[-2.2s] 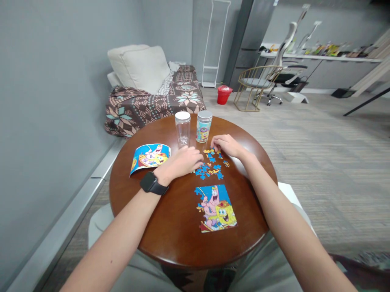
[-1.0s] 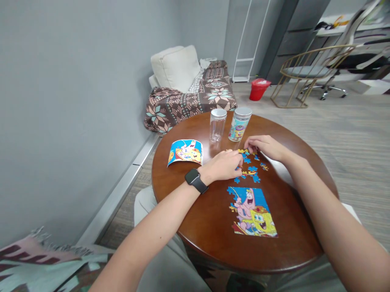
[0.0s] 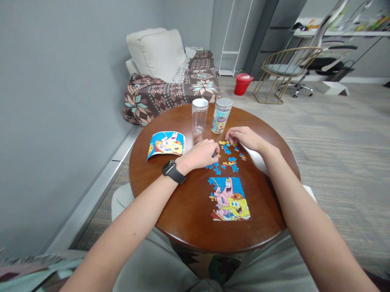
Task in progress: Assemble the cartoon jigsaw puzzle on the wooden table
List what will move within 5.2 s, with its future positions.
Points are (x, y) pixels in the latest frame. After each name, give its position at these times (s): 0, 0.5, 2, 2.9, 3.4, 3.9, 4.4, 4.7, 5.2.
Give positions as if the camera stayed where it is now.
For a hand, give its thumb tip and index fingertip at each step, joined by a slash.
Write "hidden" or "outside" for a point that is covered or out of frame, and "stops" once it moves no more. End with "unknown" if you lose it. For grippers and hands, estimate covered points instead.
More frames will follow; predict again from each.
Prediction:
left hand: (216, 156)/(217, 156) (213, 154)/(218, 157) (208, 161)/(200, 156) (216, 161)/(217, 159) (214, 157)/(217, 160) (215, 158)/(217, 161) (209, 197)/(207, 192) (214, 222)/(215, 204) (214, 224)/(217, 206)
right hand: (231, 135)/(228, 142) (231, 134)/(228, 141) (242, 133)/(236, 138) (241, 133)/(236, 138) (241, 133)/(236, 138) (240, 133)/(236, 138) (245, 154)/(239, 160) (244, 201)/(233, 190) (244, 200)/(233, 190)

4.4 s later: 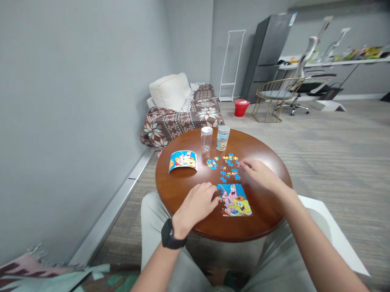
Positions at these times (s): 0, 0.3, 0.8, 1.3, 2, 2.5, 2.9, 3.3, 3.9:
left hand: (218, 196)/(216, 194) (223, 214)/(223, 202) (223, 215)/(225, 203) (222, 213)/(222, 201) (220, 212)/(221, 200) (219, 212)/(221, 200) (219, 212)/(222, 197) (217, 206)/(218, 191) (209, 160)/(208, 161)
right hand: (243, 164)/(239, 169) (245, 199)/(236, 191) (245, 199)/(236, 192) stops

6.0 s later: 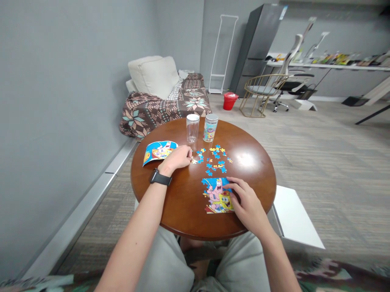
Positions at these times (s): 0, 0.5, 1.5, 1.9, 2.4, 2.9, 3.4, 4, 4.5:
multicolored jigsaw piece: (191, 157) (191, 157) (207, 194) stops
left hand: (189, 159)/(190, 160) (189, 160)/(192, 160) (209, 197)/(209, 199) (209, 196)/(209, 200) (209, 197)/(209, 200) (211, 198)/(209, 203) (208, 199)/(207, 202) (208, 222)/(213, 208) (207, 222)/(214, 205)

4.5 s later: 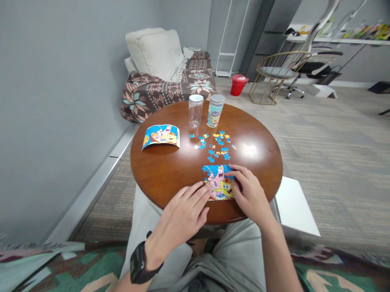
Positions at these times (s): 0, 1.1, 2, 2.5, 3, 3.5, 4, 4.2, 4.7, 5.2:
blue jigsaw piece: (227, 157) (227, 157) (227, 157) (227, 157) (227, 157) (224, 155) (234, 159) stops
left hand: (205, 207)/(213, 192) (205, 207)/(213, 191) (200, 178)/(205, 167) (205, 137)/(203, 140) (198, 143)/(196, 144) (199, 144)/(194, 145) (197, 147)/(193, 146) (195, 142)/(194, 144) (200, 146)/(197, 145) (202, 151)/(205, 151)
right hand: (234, 183)/(225, 177) (233, 183)/(225, 178) (233, 181)/(225, 178) (234, 181)/(226, 177) (236, 161)/(232, 159) (228, 157)/(229, 158) (240, 159)/(235, 159) (238, 151)/(234, 153) (227, 129)/(222, 130) (220, 134)/(215, 135)

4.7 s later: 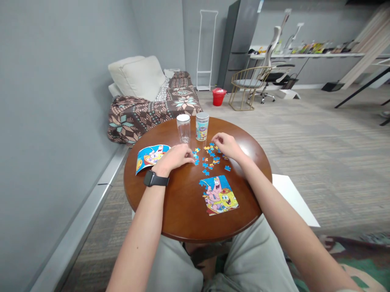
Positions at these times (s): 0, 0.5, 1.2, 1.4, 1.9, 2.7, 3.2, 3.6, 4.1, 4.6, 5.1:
blue and pink jigsaw piece: hidden (206, 160) (201, 168) (203, 179) (208, 187) (207, 188) (203, 185) (205, 186) stops
left hand: (194, 162)/(191, 161) (196, 165)/(199, 165) (201, 171)/(200, 170) (203, 182)/(203, 180) (207, 189)/(208, 189) (207, 189)/(205, 190) (206, 186)/(204, 186) (206, 188)/(204, 188) (209, 189)/(204, 186) (209, 187)/(201, 181) (207, 187)/(200, 179)
right hand: (216, 141)/(212, 142) (210, 147)/(207, 149) (209, 150)/(205, 151) (209, 151)/(205, 153) stops

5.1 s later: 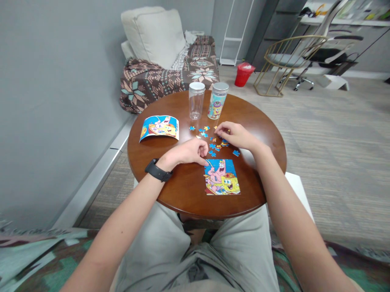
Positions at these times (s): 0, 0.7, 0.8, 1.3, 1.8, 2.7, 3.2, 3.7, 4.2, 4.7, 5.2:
left hand: (209, 167)/(203, 158) (212, 166)/(214, 165) (215, 177)/(222, 171) (215, 189)/(225, 171) (231, 196)/(234, 170) (235, 187)/(237, 167) (230, 186)/(237, 183) (223, 197)/(227, 187) (194, 137)/(193, 141) (197, 134)/(197, 134) (201, 135)/(205, 136)
right hand: (219, 133)/(215, 135) (220, 133)/(216, 134) (219, 133)/(215, 134) (225, 129)/(221, 130) (234, 124)/(229, 124) (235, 124)/(230, 125) (235, 125)/(230, 126) (234, 125)/(230, 126) (223, 130)/(226, 148) (234, 125)/(227, 123) (222, 133)/(216, 128)

